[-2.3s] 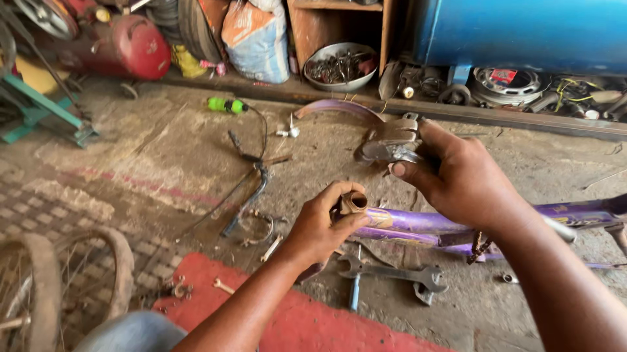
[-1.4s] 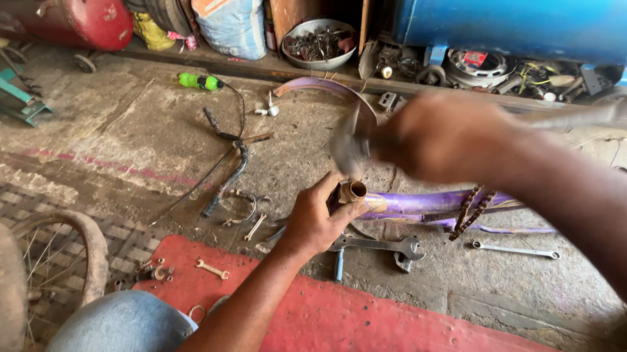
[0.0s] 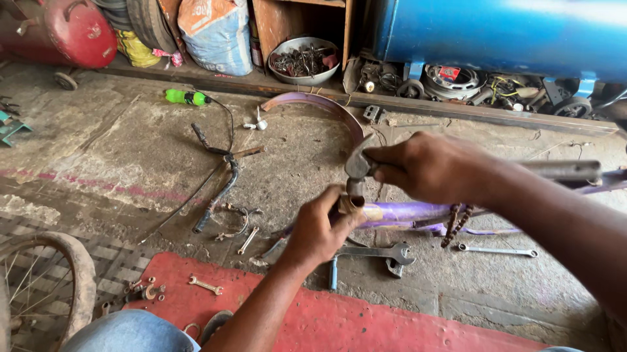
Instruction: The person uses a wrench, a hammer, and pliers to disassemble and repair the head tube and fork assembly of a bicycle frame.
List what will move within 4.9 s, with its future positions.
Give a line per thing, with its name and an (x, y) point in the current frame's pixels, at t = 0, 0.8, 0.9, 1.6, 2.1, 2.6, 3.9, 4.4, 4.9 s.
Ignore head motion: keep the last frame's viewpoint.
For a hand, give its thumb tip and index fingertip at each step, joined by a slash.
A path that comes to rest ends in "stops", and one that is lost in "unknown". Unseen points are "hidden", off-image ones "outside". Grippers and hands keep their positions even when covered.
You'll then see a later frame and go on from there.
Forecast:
steel claw hammer: (451, 168) (451, 160) (462, 145) (456, 146) (452, 148) (443, 142) (456, 154) (449, 169) (425, 208)
purple bicycle frame with fork: (446, 213) (444, 212) (445, 209) (440, 216) (434, 225) (439, 214) (451, 208) (444, 214) (486, 192)
left hand: (362, 214)/(354, 196) (363, 211)/(354, 193) (363, 212)/(354, 191) (363, 209)/(355, 184) (364, 207)/(355, 190) (363, 208)/(355, 185) (363, 210)/(357, 190) (365, 208)/(356, 186) (363, 198)/(349, 170)
right hand: (372, 166)/(366, 151) (369, 166)/(360, 149) (365, 163)/(362, 150) (370, 176)/(366, 165) (372, 181)/(353, 165) (350, 173)/(340, 161) (384, 154)/(387, 157) (375, 175)/(363, 157) (385, 198)/(396, 197)

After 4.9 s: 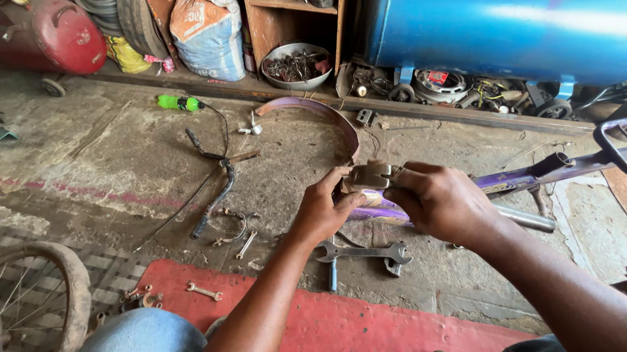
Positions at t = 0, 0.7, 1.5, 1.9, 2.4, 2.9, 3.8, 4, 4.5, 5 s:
steel claw hammer: (441, 198) (443, 176) (448, 152) (451, 153) (449, 162) (414, 261) (398, 284) stops
large double open-ended wrench: (364, 252) (364, 252) (364, 252) (364, 252) (364, 252) (364, 252) (375, 258) (377, 250) (478, 215) (388, 197)
purple bicycle frame with fork: (482, 188) (418, 223) (441, 196) (442, 198) (440, 198) (440, 185) (434, 169) (437, 170) (433, 185) (440, 180)
left hand: (365, 197)/(350, 169) (361, 195)/(351, 176) (363, 197)/(354, 176) (364, 197)/(356, 178) (361, 197)/(355, 175) (357, 182)/(354, 164) (361, 176)/(355, 160) (363, 174)/(356, 156) (360, 177)/(351, 158) (344, 214)/(313, 186)
right hand: (389, 195)/(399, 194) (375, 183)/(380, 176) (368, 150)/(365, 146) (375, 151)/(370, 142) (381, 153)/(375, 146) (384, 285)/(376, 279) (358, 262)/(354, 258) (356, 253)/(354, 244) (441, 232)/(435, 212) (388, 209)/(398, 202)

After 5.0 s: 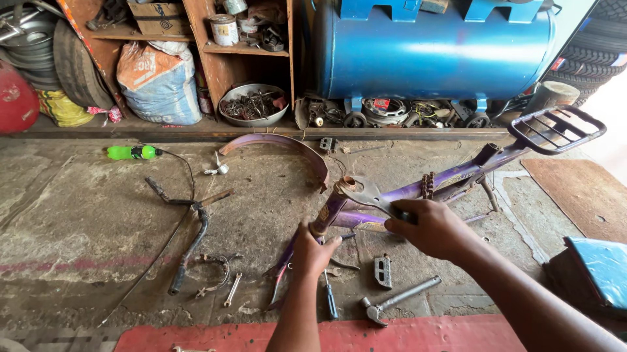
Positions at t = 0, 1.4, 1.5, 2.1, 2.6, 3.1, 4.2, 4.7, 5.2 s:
large double open-ended wrench: (394, 209) (311, 199) (329, 201) (389, 193) (330, 127) (280, 137) (408, 182) (351, 127) (254, 143)
purple bicycle frame with fork: (419, 190) (414, 183) (417, 184) (418, 185) (429, 181) (415, 182) (435, 176) (434, 168) (408, 180)
left hand: (339, 237)/(303, 215) (331, 233)/(323, 217) (330, 233)/(319, 216) (328, 234)/(318, 223) (328, 237)/(322, 227) (327, 235)/(321, 225) (325, 231)/(315, 222) (326, 228)/(319, 218) (325, 225)/(317, 218)
right hand: (390, 222)/(394, 214) (312, 251)/(300, 225) (335, 256)/(321, 230) (428, 217)/(418, 224) (343, 145)/(337, 142) (284, 154)/(288, 153) (407, 184)/(405, 170) (356, 123)/(351, 129) (268, 166)/(277, 162)

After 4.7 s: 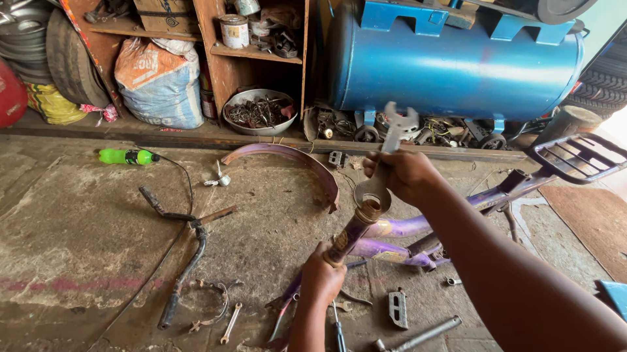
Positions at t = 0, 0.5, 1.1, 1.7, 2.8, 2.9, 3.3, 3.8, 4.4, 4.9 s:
large double open-ended wrench: (386, 159) (288, 184) (477, 186) (399, 218) (407, 213) (406, 213) (405, 212) (406, 213) (474, 174) (467, 216)
purple bicycle frame with fork: (472, 207) (441, 219) (430, 229) (467, 224) (464, 220) (463, 220) (461, 219) (462, 219) (445, 227) (476, 227)
left hand: (343, 266)/(335, 253) (342, 262)/(333, 253) (355, 265)/(327, 245) (380, 219)/(371, 198) (390, 218)/(371, 196) (390, 217)/(366, 196) (389, 215)/(362, 192) (386, 211)/(372, 197) (355, 263)/(319, 224) (351, 262)/(326, 245)
right hand: (385, 151)/(376, 155) (288, 201)/(298, 195) (452, 193)/(438, 193) (384, 207)/(373, 213) (394, 203)/(379, 208) (393, 202)/(379, 207) (394, 202)/(379, 206) (395, 203)/(380, 207) (485, 154)/(466, 155) (484, 206)/(464, 201)

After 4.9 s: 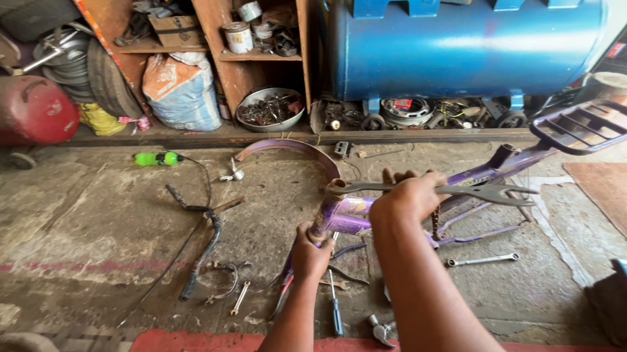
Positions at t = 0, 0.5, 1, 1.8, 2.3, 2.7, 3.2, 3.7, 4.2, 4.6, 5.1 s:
large double open-ended wrench: (426, 190) (413, 199) (409, 196) (291, 147) (315, 239) (331, 242) (404, 215) (414, 188) (405, 176) (399, 181) (392, 179)
purple bicycle frame with fork: (443, 200) (444, 192) (441, 189) (431, 198) (425, 196) (426, 195) (427, 195) (423, 201) (422, 196) (420, 203) (405, 203)
left hand: (334, 239)/(312, 225) (332, 237)/(318, 229) (331, 237)/(319, 228) (329, 247)/(323, 235) (327, 235)/(331, 232) (333, 239)/(322, 230) (330, 241)/(322, 230) (333, 244)/(326, 232) (334, 240)/(325, 230) stops
right hand: (441, 179)/(423, 175) (429, 185)/(418, 185) (427, 184)/(411, 186) (277, 149)/(280, 130) (305, 309)/(287, 254) (337, 333)/(334, 272) (436, 253)/(430, 239) (436, 196)/(428, 181) (418, 174)/(423, 173) (401, 176)/(422, 183) (403, 144)/(409, 165)

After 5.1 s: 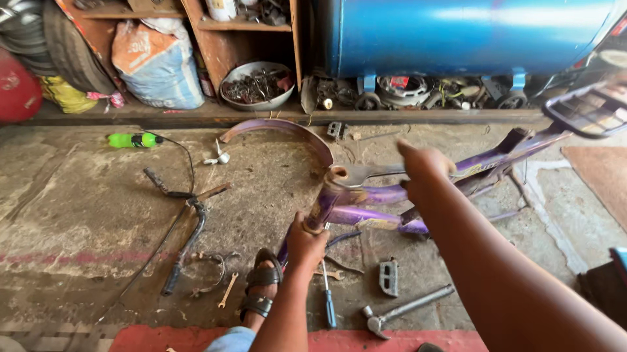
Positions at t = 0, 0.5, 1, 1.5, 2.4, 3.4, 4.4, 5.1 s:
large double open-ended wrench: (392, 170) (349, 143) (323, 128) (435, 107) (425, 200) (410, 295) stops
purple bicycle frame with fork: (404, 196) (399, 194) (391, 196) (430, 182) (443, 201) (431, 190) (432, 198) (429, 189)
left hand: (327, 233)/(315, 221) (322, 229)/(312, 219) (324, 233)/(313, 220) (333, 232)/(305, 212) (340, 214)/(321, 179) (346, 189)/(336, 167) (349, 198)/(328, 168) (325, 239)/(297, 216)
right hand: (403, 131)/(409, 154) (329, 141)/(347, 119) (303, 117)/(309, 77) (438, 59)/(425, 51) (402, 162)/(402, 150) (360, 180)/(355, 163) (407, 175)/(412, 160) (369, 219)/(369, 188)

